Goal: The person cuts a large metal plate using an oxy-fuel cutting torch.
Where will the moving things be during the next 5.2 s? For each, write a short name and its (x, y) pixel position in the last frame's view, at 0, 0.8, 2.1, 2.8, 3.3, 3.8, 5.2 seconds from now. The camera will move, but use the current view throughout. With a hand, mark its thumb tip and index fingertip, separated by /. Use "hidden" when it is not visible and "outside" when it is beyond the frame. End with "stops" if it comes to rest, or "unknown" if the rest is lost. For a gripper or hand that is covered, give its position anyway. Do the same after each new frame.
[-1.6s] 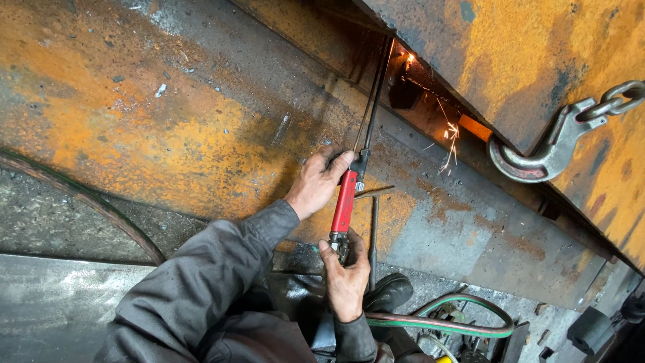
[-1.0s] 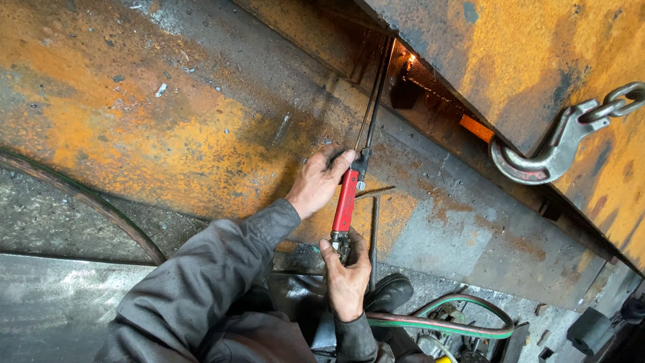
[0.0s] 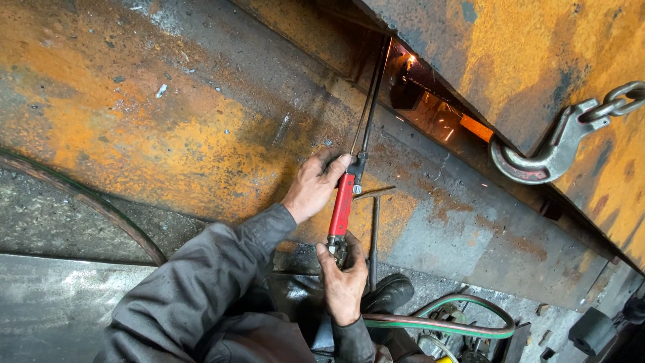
left hand: (346, 159)/(343, 159) (351, 153)/(349, 155) (346, 157)/(345, 157) (353, 153)/(353, 155) (357, 148)/(354, 150) (357, 148)/(354, 151) (359, 150)/(359, 151)
right hand: (320, 248)/(338, 232) (325, 243)/(342, 227) (320, 245)/(336, 230) (326, 241)/(343, 226) stops

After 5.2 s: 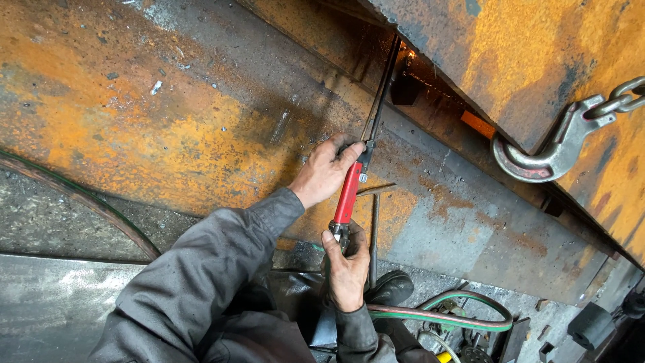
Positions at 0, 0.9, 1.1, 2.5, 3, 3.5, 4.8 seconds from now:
left hand: (358, 147)/(359, 148) (357, 147)/(356, 152) (357, 146)/(356, 149) (359, 151)/(362, 145) (359, 150)/(360, 148) (361, 147)/(358, 149) (361, 142)/(350, 138)

